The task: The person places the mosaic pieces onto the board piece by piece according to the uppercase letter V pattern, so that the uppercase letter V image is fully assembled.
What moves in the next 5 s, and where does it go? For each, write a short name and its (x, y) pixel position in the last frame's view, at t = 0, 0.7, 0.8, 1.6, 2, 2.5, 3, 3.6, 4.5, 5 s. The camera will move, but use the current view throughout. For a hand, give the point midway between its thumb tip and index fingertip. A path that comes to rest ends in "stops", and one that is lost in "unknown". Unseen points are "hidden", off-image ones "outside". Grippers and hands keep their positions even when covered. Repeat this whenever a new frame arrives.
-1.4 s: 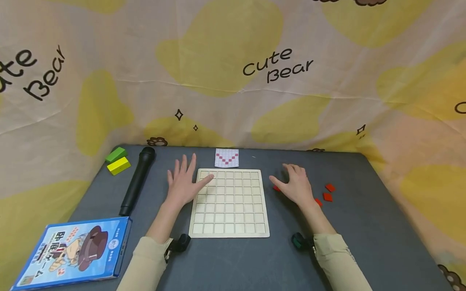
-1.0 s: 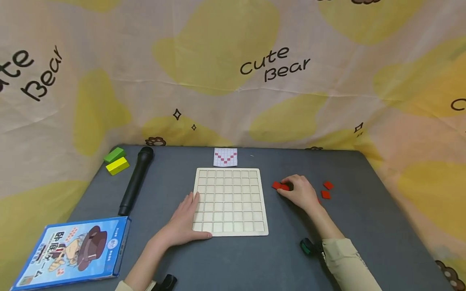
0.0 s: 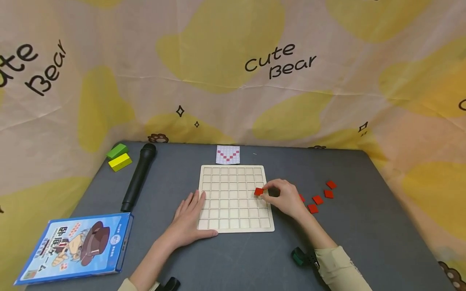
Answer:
red square mosaic tile: (259, 192) (235, 212) stops
red square mosaic tile: (288, 187) (288, 187) (288, 187) (288, 189) (288, 189) (281, 187) (256, 189) (227, 201) (224, 204) (224, 204)
right hand: (260, 194) (236, 214) (236, 214) (279, 189) (286, 189) (278, 188) (253, 191) (223, 202) (237, 198) (280, 194)

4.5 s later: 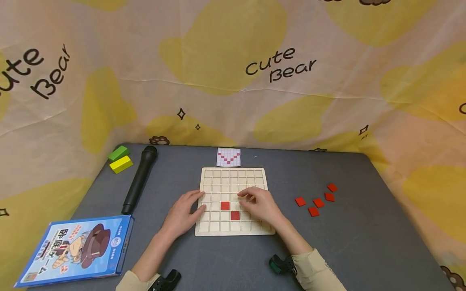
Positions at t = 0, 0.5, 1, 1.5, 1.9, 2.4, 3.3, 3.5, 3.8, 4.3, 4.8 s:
red square mosaic tile: (300, 201) (300, 201) (300, 201) (297, 199) (285, 197) (261, 195) (220, 197) (218, 196) stops
right hand: (237, 200) (280, 197) (297, 200) (296, 199) (284, 198) (258, 196) (217, 195) (215, 196) (214, 196) (223, 194) (260, 195)

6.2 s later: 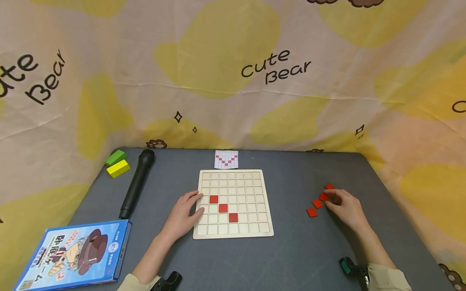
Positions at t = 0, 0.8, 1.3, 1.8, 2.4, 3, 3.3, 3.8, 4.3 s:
red square mosaic tile: (324, 197) (295, 191) (261, 189) (236, 189) (212, 191) (206, 190) stops
right hand: (323, 199) (293, 191) (259, 190) (233, 191) (209, 190) (204, 190) (205, 191) (229, 189) (276, 191)

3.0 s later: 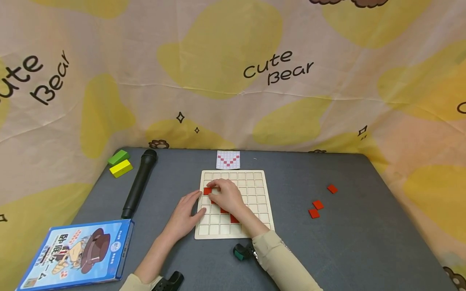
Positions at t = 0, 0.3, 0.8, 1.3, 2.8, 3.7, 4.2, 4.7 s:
red square mosaic tile: (318, 205) (318, 205) (318, 205) (318, 205) (306, 199) (262, 202) (246, 207) (245, 208)
right hand: (206, 190) (206, 191) (231, 190) (278, 192) (305, 200) (261, 203) (245, 207) (243, 208)

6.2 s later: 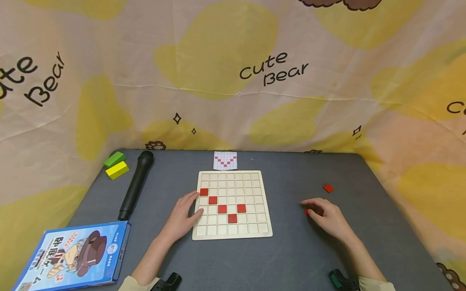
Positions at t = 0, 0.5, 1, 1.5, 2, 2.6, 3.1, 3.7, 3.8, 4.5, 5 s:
red square mosaic tile: (307, 212) (306, 210) (299, 207) (278, 200) (256, 198) (250, 198) stops
right hand: (302, 208) (304, 211) (297, 208) (276, 201) (254, 199) (248, 198) (261, 194) (294, 188) (303, 186) (325, 189) (323, 188)

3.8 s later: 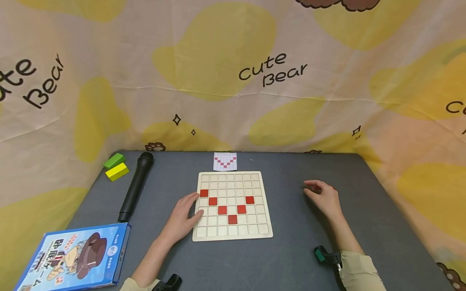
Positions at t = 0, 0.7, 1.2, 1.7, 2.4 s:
red square mosaic tile: (328, 188) (327, 188) (325, 189) (308, 186) (274, 186)
right hand: (303, 187) (325, 189) (323, 188) (306, 185) (271, 187)

